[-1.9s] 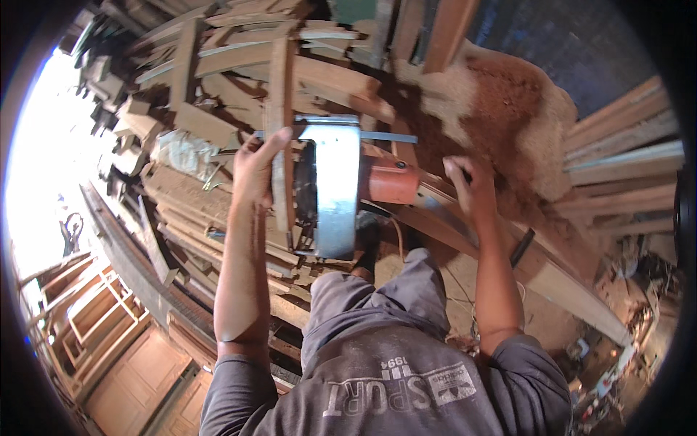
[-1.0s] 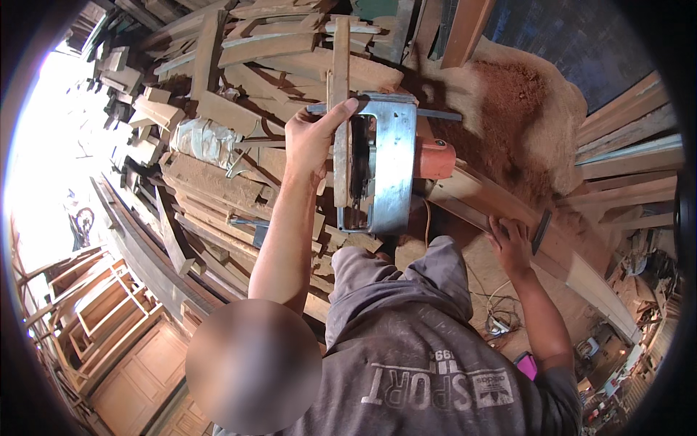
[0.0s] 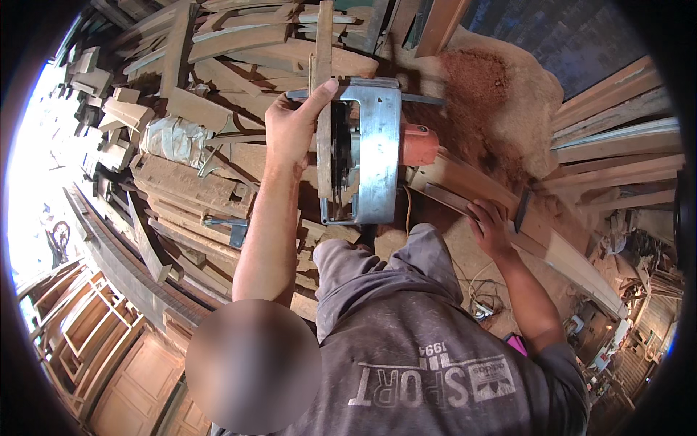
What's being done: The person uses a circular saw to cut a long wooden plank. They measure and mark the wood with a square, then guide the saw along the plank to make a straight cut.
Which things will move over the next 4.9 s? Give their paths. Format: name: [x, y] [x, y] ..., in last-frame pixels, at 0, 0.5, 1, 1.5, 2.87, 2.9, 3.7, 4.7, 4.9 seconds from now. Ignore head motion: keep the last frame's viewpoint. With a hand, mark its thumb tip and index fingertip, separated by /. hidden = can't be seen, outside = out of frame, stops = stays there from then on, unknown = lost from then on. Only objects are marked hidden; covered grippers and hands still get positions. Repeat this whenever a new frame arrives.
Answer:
steel try square with black handle: [474, 210] [520, 215] stops
left hand: [332, 84]/[325, 93] [331, 81]/[325, 94] [333, 83]/[323, 96] [331, 85]/[328, 98] [339, 185]/[311, 134] [339, 186]/[311, 134] [334, 186]/[314, 133] [349, 175]/[309, 128] [347, 173]/[295, 112]
right hand: [469, 221]/[471, 206] [382, 182]/[401, 149] [385, 173]/[405, 139] [379, 174]/[403, 140] [368, 148]/[403, 87] stops

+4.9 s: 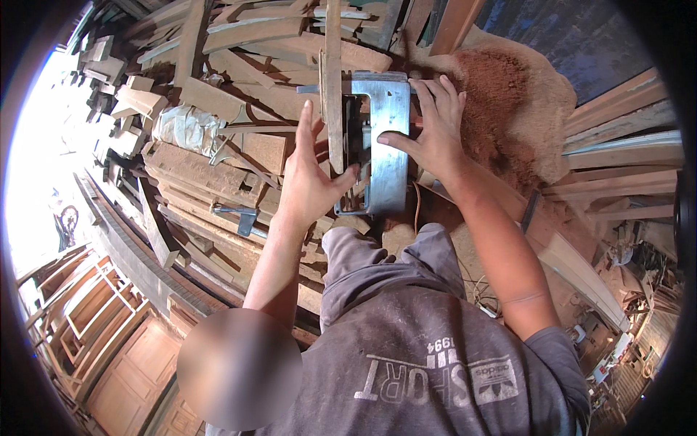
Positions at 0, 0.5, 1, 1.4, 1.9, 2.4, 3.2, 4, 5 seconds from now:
steel try square with black handle: [529, 213] [529, 213] [529, 213] [529, 213] [485, 215] [439, 155] [415, 133] stops
left hand: [356, 166]/[307, 103] [338, 174]/[309, 106] [336, 123]/[309, 103] [342, 95]/[325, 87] [336, 94]/[332, 96] [339, 92]/[334, 95] [336, 90]/[332, 94] stops
right hand: [381, 142]/[415, 80] [380, 144]/[415, 81] [380, 144]/[417, 82] [416, 156]/[451, 104] [484, 224]/[487, 210] [440, 158]/[438, 138] [418, 136]/[418, 117] stops

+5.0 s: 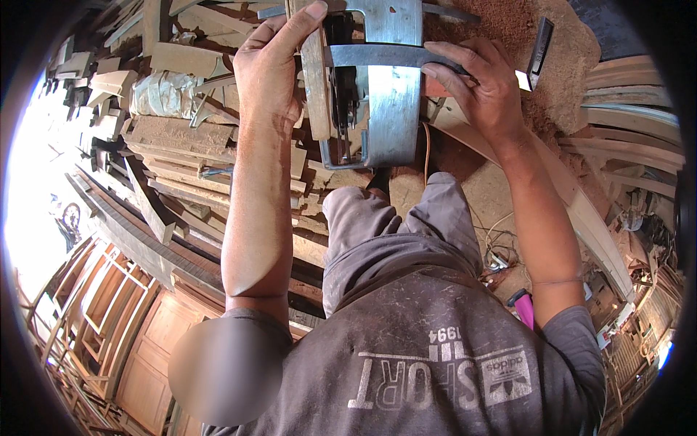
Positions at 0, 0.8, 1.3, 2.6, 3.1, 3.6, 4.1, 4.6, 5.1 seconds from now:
circular saw with orange motor and wooden guide fence: [387, 83] [388, 83] [387, 84] [383, 72] [376, 76] [380, 77] [379, 73] [374, 75] [374, 81]
steel try square with black handle: [433, 59] [434, 60] [434, 59] [504, 145] [568, 146] stops
left hand: [310, 14]/[309, 21] [317, 4]/[315, 10] [316, 5]/[316, 12] [313, 18]/[307, 23] [305, 25]/[304, 26] [312, 32]/[304, 30] stops
right hand: [433, 71]/[433, 47] [436, 72]/[433, 46] [436, 73]/[434, 47] [492, 143]/[502, 131] [402, 15]/[387, 19] [403, 24]/[386, 27] [398, 25]/[384, 35] [416, 26]/[406, 23] [401, 34]/[392, 34]

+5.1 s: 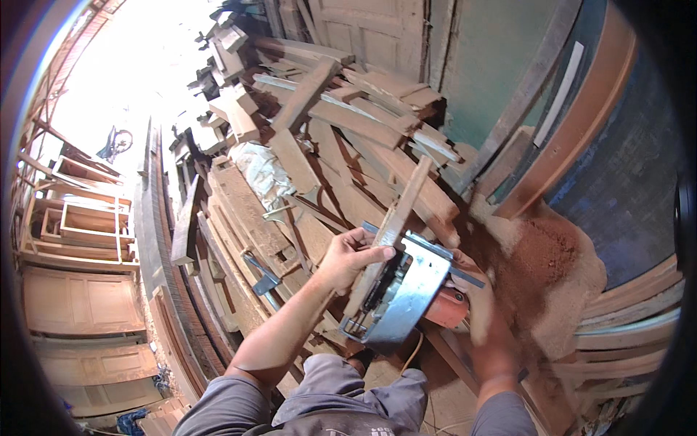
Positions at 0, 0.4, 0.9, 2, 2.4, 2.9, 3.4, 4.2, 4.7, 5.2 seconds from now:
left hand: [391, 251]/[386, 241] [389, 253]/[388, 245] [385, 245]/[387, 243] [391, 244]/[390, 246] [387, 286]/[386, 245] [369, 311]/[370, 257] [371, 306]/[379, 255] [367, 308]/[380, 256] [372, 316]/[381, 258] [355, 301]/[366, 277]
right hand: [443, 260]/[437, 255] [442, 265]/[438, 261] [439, 267]/[434, 265] [466, 307]/[460, 306] [416, 314]/[430, 303] [412, 313]/[423, 303] [421, 313]/[447, 294] [419, 312]/[444, 292] [421, 313]/[448, 292] [415, 312]/[443, 291]

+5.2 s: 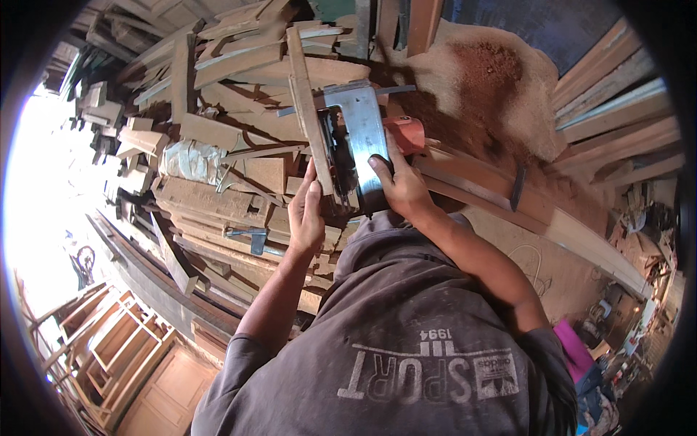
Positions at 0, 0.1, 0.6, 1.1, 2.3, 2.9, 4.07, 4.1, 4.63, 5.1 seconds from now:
steel try square with black handle: [476, 191] [476, 191] [476, 191] [476, 191] [476, 191] [477, 194] [398, 157] [398, 156] [394, 124] [393, 122]
right hand: [373, 161]/[389, 131] [374, 161]/[391, 130] [373, 157]/[392, 126] [379, 159]/[392, 129] [391, 152]/[392, 145] [473, 208]/[472, 185] [391, 162]/[383, 142] [391, 162]/[383, 141] [386, 128]/[382, 107] [386, 125]/[383, 105]

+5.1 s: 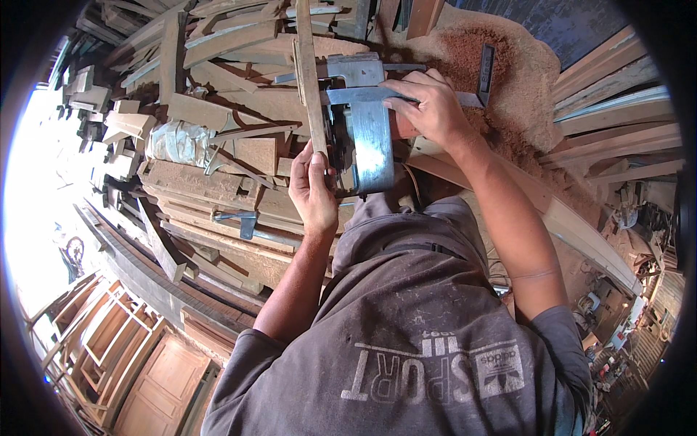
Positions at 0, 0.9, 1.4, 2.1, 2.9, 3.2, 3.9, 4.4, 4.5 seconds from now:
circular saw with orange motor and wooden guide fence: [365, 122] [362, 141] [373, 118] [370, 117] [510, 168] [535, 194] [515, 179] [583, 196] [593, 216]
steel try square with black handle: [412, 96] [287, 97] [306, 95] [247, 114] [495, 89] [591, 174] [563, 139] [640, 243] [649, 274]
left hand: [312, 157]/[315, 143] [293, 182]/[327, 152] [314, 163]/[343, 164] [261, 175]/[286, 174] [405, 113]/[427, 135] [506, 155]/[507, 184] [488, 183]/[494, 190] [556, 255]/[550, 242] [578, 295]/[569, 234]
right hand: [390, 104]/[388, 83] [280, 51]/[289, 62] [396, 125]/[413, 123] [390, 96]/[383, 103] [538, 169]/[520, 154] [542, 173]/[525, 157] [523, 175]/[504, 172] [622, 244]/[611, 219] [631, 242]/[616, 235]

